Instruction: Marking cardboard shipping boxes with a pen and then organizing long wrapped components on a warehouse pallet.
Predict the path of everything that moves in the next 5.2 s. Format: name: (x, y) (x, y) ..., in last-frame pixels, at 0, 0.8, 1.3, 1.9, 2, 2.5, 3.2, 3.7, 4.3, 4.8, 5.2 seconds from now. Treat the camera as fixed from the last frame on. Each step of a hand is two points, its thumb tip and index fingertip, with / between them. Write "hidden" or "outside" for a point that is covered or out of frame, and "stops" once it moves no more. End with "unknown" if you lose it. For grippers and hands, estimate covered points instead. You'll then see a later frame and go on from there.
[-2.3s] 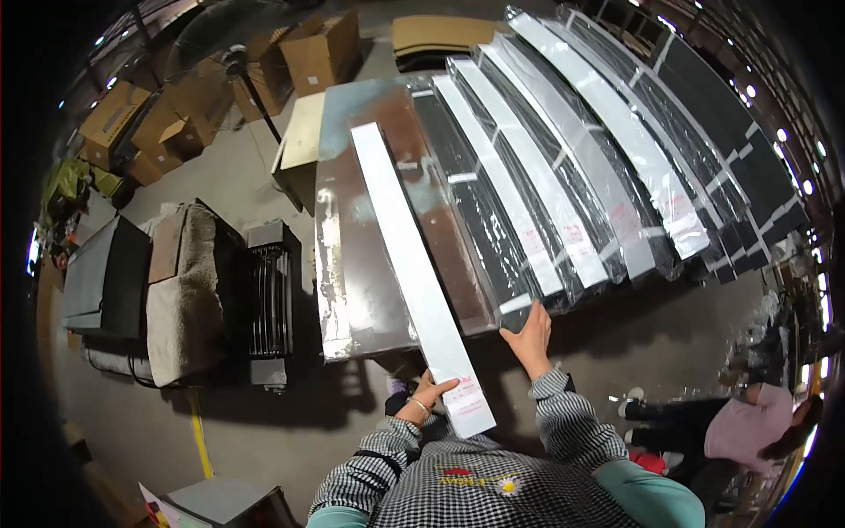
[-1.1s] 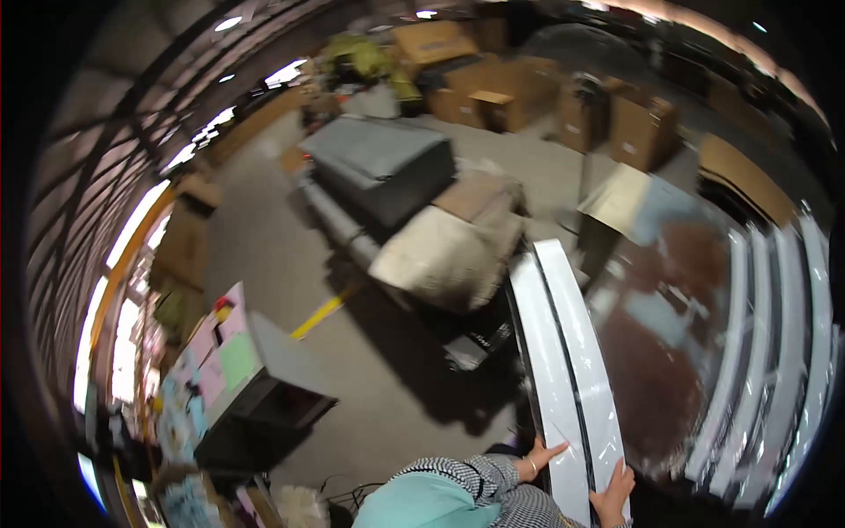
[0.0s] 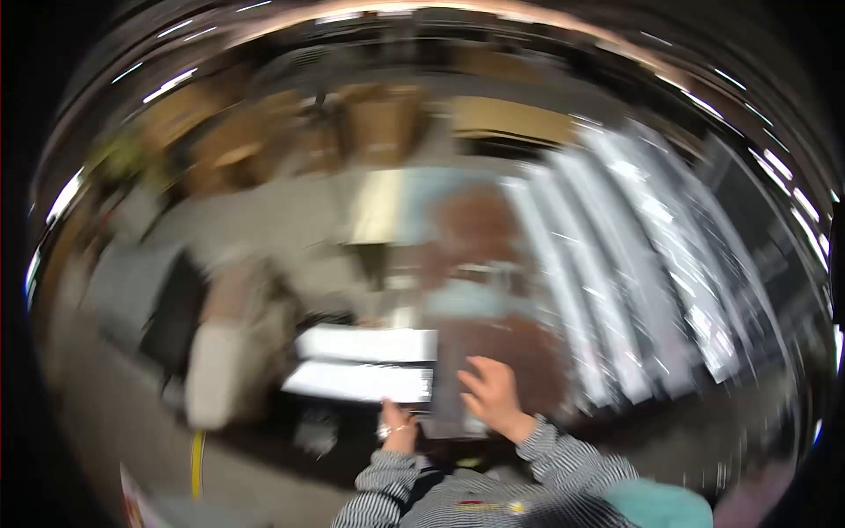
long wrapped slat bundle with white label: (676, 244) (610, 284) (484, 350) (477, 369) (467, 377) (403, 441) (353, 398) (339, 373) hidden hidden hidden
long wrapped slat bundle with white label: (601, 277) (590, 281) (584, 283) (502, 337) (489, 344) (424, 400) (360, 358) (339, 339) hidden hidden hidden
long wrapped slat bundle with white label: (561, 288) (561, 288) (561, 288) (561, 288) (561, 288) (561, 288) (561, 288) (562, 290) (529, 363) (519, 387) (464, 405)
long wrapped slat bundle with white label: (636, 264) (636, 264) (636, 264) (636, 264) (636, 264) (636, 264) (636, 264) (636, 264) (640, 282) (520, 357) (480, 349)
left hand: (384, 397)/(399, 396) (592, 383)/(591, 383) (487, 442)/(477, 433) (515, 437)/(513, 441) (509, 428)/(500, 430) (471, 459)/(441, 466) (336, 407)/(345, 410) (438, 440)/(447, 444) (502, 451)/(499, 438) (536, 462)/(526, 457) (507, 438)/(501, 434)
right hand: (471, 397)/(466, 375) (627, 407)/(647, 383) (600, 397)/(621, 378) (551, 461)/(574, 425) (548, 454)/(561, 417) (540, 455)/(525, 425) (414, 381)/(398, 357) (570, 402)/(590, 383) (679, 376)/(704, 344) (569, 460)/(577, 434) (551, 448)/(560, 410)

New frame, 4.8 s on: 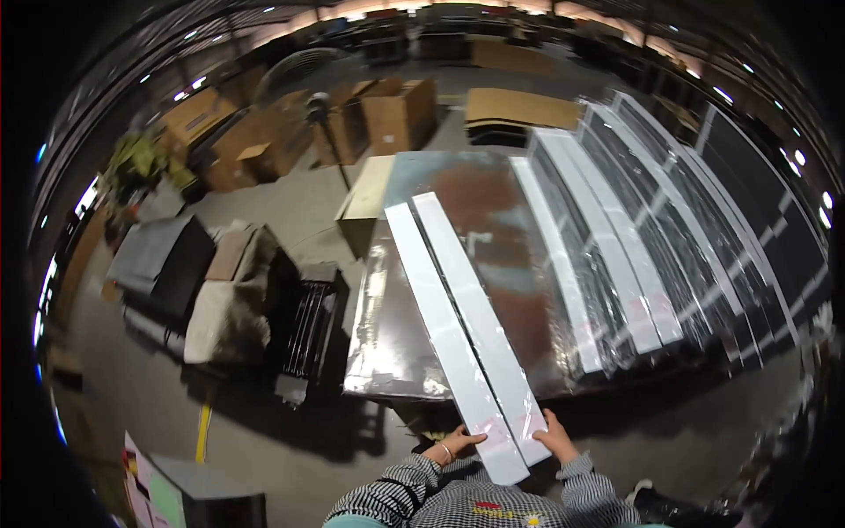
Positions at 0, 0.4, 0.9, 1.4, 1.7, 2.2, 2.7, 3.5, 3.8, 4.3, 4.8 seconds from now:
long wrapped slat bundle with white label: (445, 341) (391, 357) (320, 392) (320, 363) (328, 344) (302, 329) (302, 329) hidden hidden hidden hidden
long wrapped slat bundle with white label: (481, 323) (437, 314) (373, 359) (353, 334) (331, 303) (304, 303) (304, 303) hidden hidden hidden hidden
long wrapped slat bundle with white label: (607, 238) (607, 238) (607, 238) (607, 238) (607, 238) (572, 238) (470, 314) (417, 345) (364, 366) (347, 364) (317, 345)
long wrapped slat bundle with white label: (630, 235) (630, 235) (630, 235) (630, 235) (630, 235) (630, 235) (575, 245) (430, 318) (363, 334) (327, 339) (312, 278)
left hand: (490, 433)/(485, 428) (460, 405)/(460, 403) (403, 408)/(392, 424) (334, 370)/(336, 379) (323, 355)/(341, 360) (493, 361)/(505, 367) (472, 422)/(462, 411) (466, 397)/(456, 399) (428, 402)/(404, 417) (356, 371)/(360, 391) (314, 361)/(329, 362)
right hand: (531, 435)/(543, 407) (510, 420)/(517, 377) (473, 412)/(451, 374) (388, 360)/(371, 332) (409, 331)/(403, 300) (588, 356)/(610, 322) (590, 354)/(616, 318) (530, 432)/(535, 391) (514, 420)/(499, 385) (432, 370)/(406, 343) (386, 322)/(382, 292)

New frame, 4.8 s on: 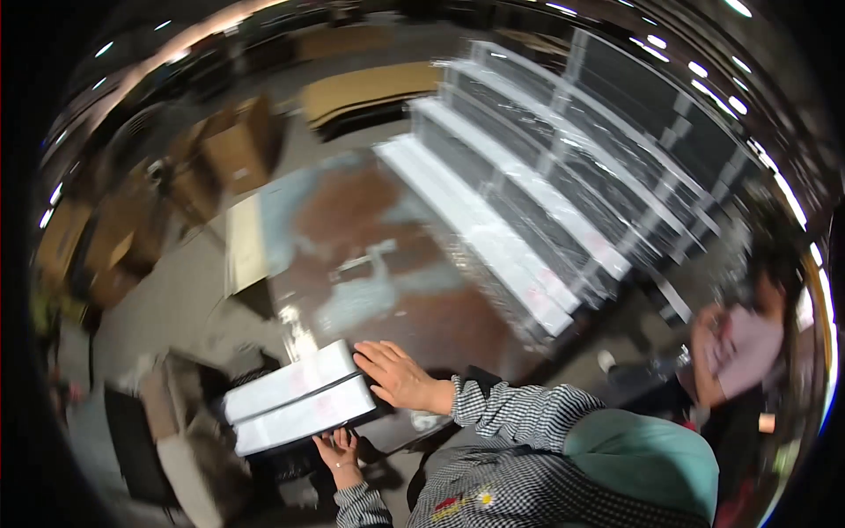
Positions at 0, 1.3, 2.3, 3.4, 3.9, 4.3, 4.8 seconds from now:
long wrapped slat bundle with white label: hidden (450, 309) (383, 429) (334, 403) hidden hidden hidden
long wrapped slat bundle with white label: (469, 238) (485, 251) (393, 391) (320, 379) hidden hidden hidden
long wrapped slat bundle with white label: (601, 125) (601, 125) (601, 125) (601, 125) (589, 147) (531, 184) (420, 297)
long wrapped slat bundle with white label: hidden hidden hidden (645, 153) (645, 153) (639, 170) (519, 206)
left hand: (311, 436)/(324, 427) (508, 402)/(495, 393) (461, 443)/(441, 451) (382, 417)/(395, 413) (560, 269)/(576, 272) (562, 273)/(564, 269) (481, 368)/(463, 353)
right hand: (381, 384)/(365, 357) (551, 348)/(574, 318) (530, 422)/(508, 394) (617, 284)/(646, 252) (663, 247)/(684, 221) (662, 232)/(671, 211) (550, 326)/(560, 284)

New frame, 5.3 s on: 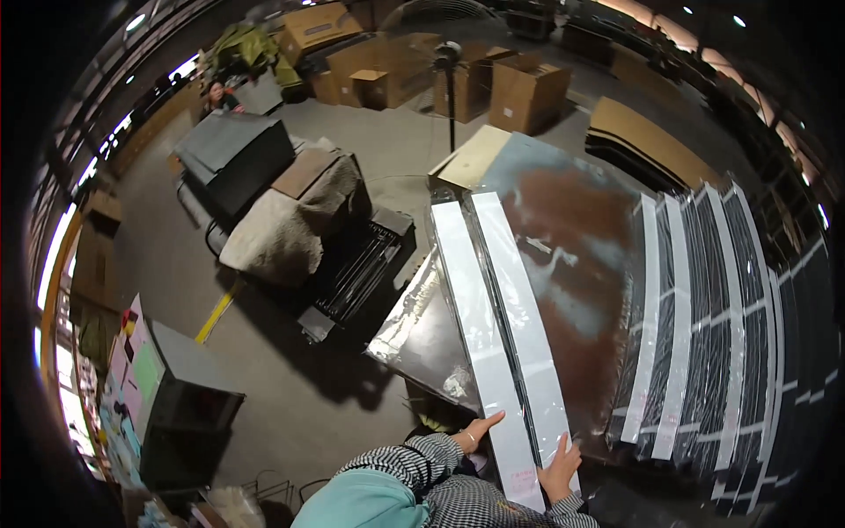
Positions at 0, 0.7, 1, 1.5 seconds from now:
long wrapped slat bundle with white label: (486, 350) (400, 343) (396, 337) (386, 282)
long wrapped slat bundle with white label: (526, 330) (422, 310) (424, 301) (400, 254)
left hand: (502, 413)/(504, 426) (408, 360)/(408, 371) (380, 328)/(392, 331) (429, 351)/(446, 363)
right hand: (536, 468)/(568, 436) (489, 400)/(486, 357) (458, 349)/(451, 313) (629, 403)/(640, 395)

